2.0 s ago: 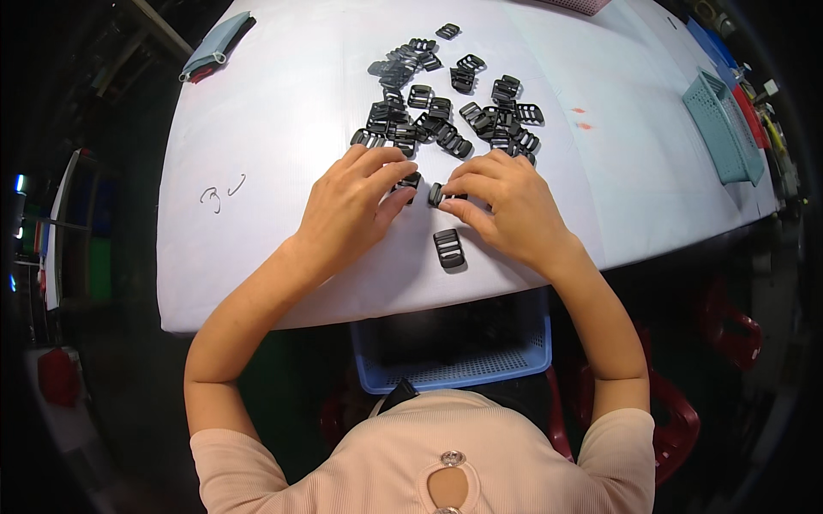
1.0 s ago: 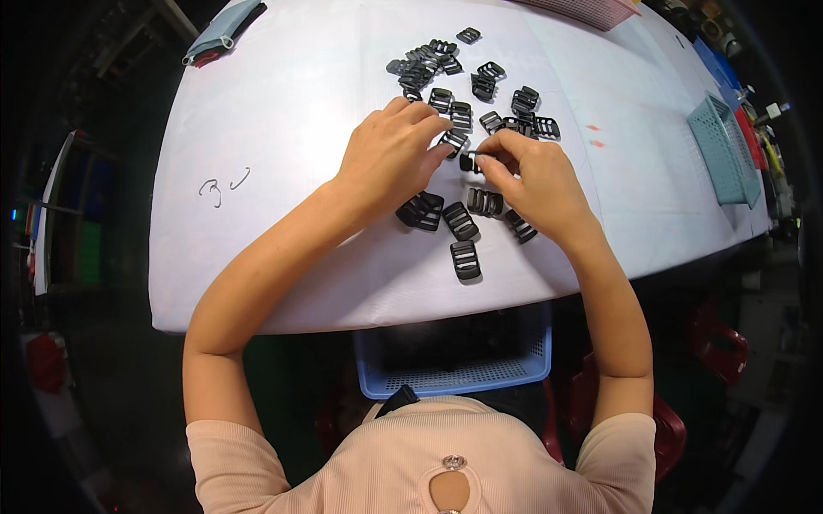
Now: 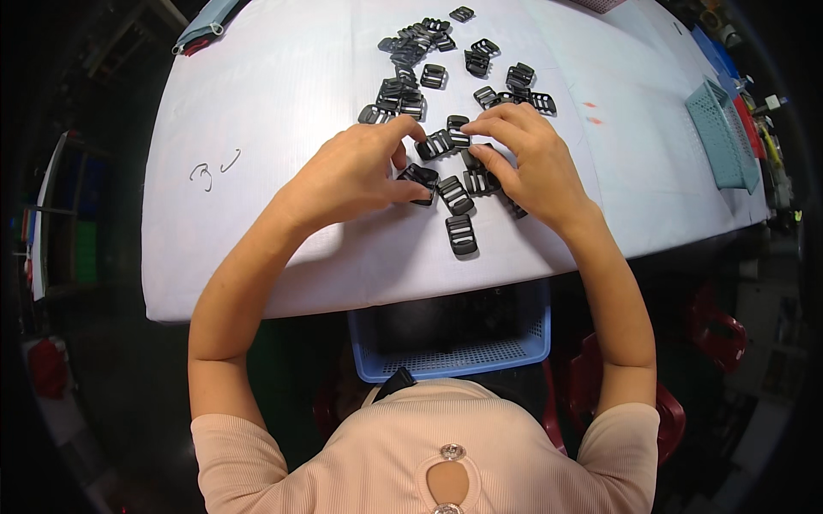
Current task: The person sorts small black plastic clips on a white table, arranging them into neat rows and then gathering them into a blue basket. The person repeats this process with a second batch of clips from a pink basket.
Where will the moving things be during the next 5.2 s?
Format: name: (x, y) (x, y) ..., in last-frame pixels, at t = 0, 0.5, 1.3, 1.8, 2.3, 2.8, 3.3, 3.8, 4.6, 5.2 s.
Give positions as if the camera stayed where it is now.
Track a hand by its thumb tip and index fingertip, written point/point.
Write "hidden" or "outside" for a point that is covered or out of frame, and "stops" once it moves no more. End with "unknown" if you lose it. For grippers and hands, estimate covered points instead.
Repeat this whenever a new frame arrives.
black plastic clip: (422, 184) (380, 176) (406, 203) (405, 205) (398, 278) hidden hidden hidden hidden hidden
black plastic clip: (455, 195) (455, 195) (455, 195) (439, 203) hidden hidden hidden hidden hidden hidden
black plastic clip: (435, 145) (435, 145) (435, 145) (419, 156) hidden hidden hidden hidden hidden hidden
black plastic clip: (476, 158) (425, 173) (496, 192) hidden hidden hidden hidden hidden hidden hidden
black plastic clip: hidden hidden hidden hidden hidden hidden (531, 174) (512, 221) stops
black plastic clip: hidden hidden hidden hidden hidden hidden (430, 155) (447, 196) stops
black plastic clip: hidden hidden hidden hidden hidden hidden (497, 157) (497, 184) stops
black plastic clip: hidden hidden hidden hidden hidden (546, 104) (546, 104) (546, 104) (548, 103) (534, 136)
black plastic clip: hidden hidden hidden hidden hidden hidden (496, 97) (496, 97) (502, 96) (490, 126)
left hand: (412, 186)/(417, 144) (381, 171)/(381, 141) (388, 199)/(406, 160) (366, 151)/(372, 127) (386, 196)/(384, 182) (437, 139)/(453, 121) (427, 166)/(431, 146) (427, 180)/(435, 163) (487, 108)/(490, 94) (496, 92)/(500, 68)
right hand: (478, 153)/(473, 134) (444, 189)/(446, 180) (523, 197)/(519, 179) (414, 232)/(402, 171) (468, 360)/(451, 346) (489, 140)/(490, 114) (525, 193)/(527, 171) (497, 187)/(495, 162) (541, 108)/(539, 97) (527, 94)/(517, 76)

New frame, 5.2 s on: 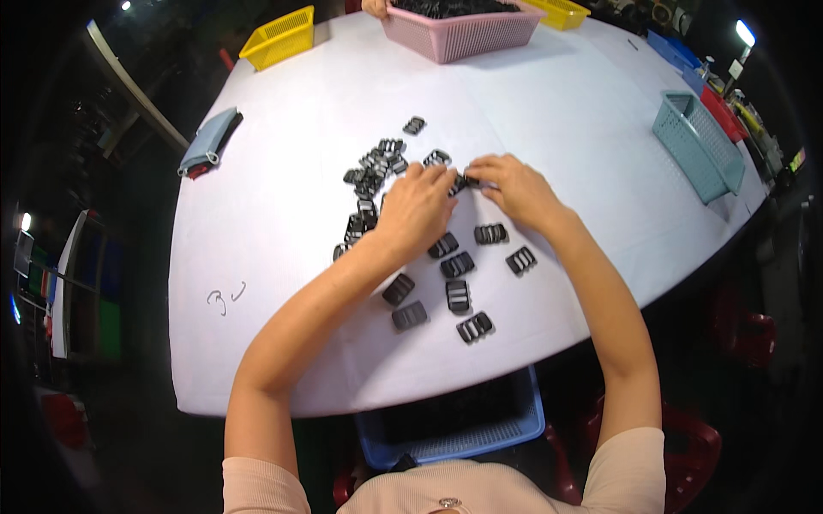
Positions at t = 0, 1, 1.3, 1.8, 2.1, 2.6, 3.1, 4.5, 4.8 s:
black plastic clip: (521, 261) (521, 261) (521, 261) (521, 261) (521, 261) (509, 290) hidden hidden hidden
black plastic clip: (473, 179) (501, 214) (501, 214) (501, 214) hidden hidden hidden hidden hidden
black plastic clip: (414, 126) (414, 126) (414, 126) (459, 180) hidden hidden hidden hidden hidden
black plastic clip: hidden hidden hidden hidden hidden (346, 256) (347, 258) (373, 338) (373, 338)
black plastic clip: hidden hidden hidden hidden hidden hidden hidden (357, 238) (386, 255)
left hand: (452, 203)/(453, 177) (424, 194)/(432, 182) (430, 206)/(443, 184) (398, 238)/(406, 213) (396, 254)/(404, 236) (435, 336)/(426, 268) (364, 272)/(364, 244) (358, 270)/(360, 253) (345, 284)/(352, 258)
right hand: (485, 193)/(473, 177) (475, 170)/(470, 170) (445, 134)/(430, 125) (473, 180)/(456, 171) (434, 202)/(431, 190) (441, 244)/(429, 224) (420, 299)/(402, 286) (375, 239)/(362, 230) (393, 233)/(389, 227)

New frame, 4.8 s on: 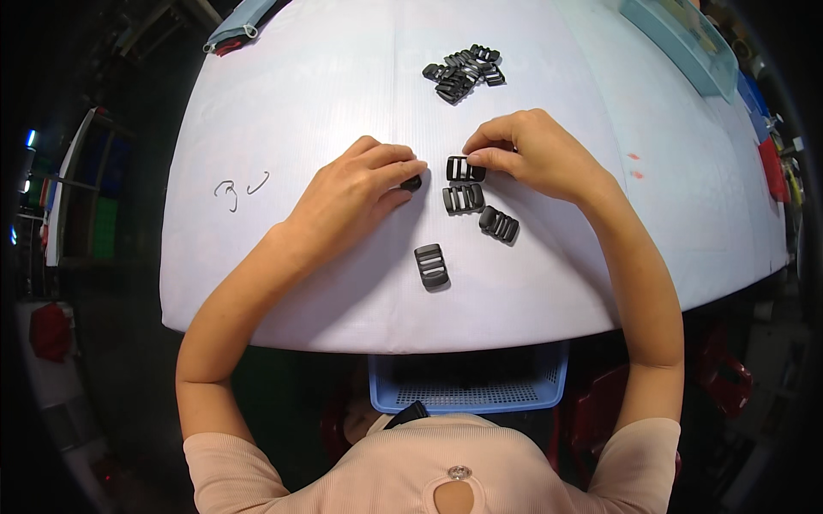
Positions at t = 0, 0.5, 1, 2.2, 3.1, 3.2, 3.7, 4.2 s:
blue plastic basket: (468, 378) (468, 378) (468, 378) (468, 378) (468, 378) (468, 378) (469, 327) (483, 349)
black plastic clip: (499, 225) (499, 225) (499, 225) (499, 225) (508, 292) hidden hidden hidden
black plastic clip: (410, 181) (433, 196) (433, 196) (433, 196) hidden hidden hidden hidden
left hand: (403, 191)/(421, 162) (424, 91)/(431, 76) (463, 100)/(448, 78) (433, 78)/(442, 61) (448, 225)/(468, 182) (435, 283)/(462, 238) (359, 361)/(367, 353) (429, 382)/(441, 370)
right hand: (475, 146)/(469, 139) (471, 102)/(466, 87) (482, 85)/(472, 69) (491, 69)/(486, 55) (499, 231)/(477, 188) (509, 285)/(486, 241) (553, 341)/(562, 324) (560, 396)/(557, 379)

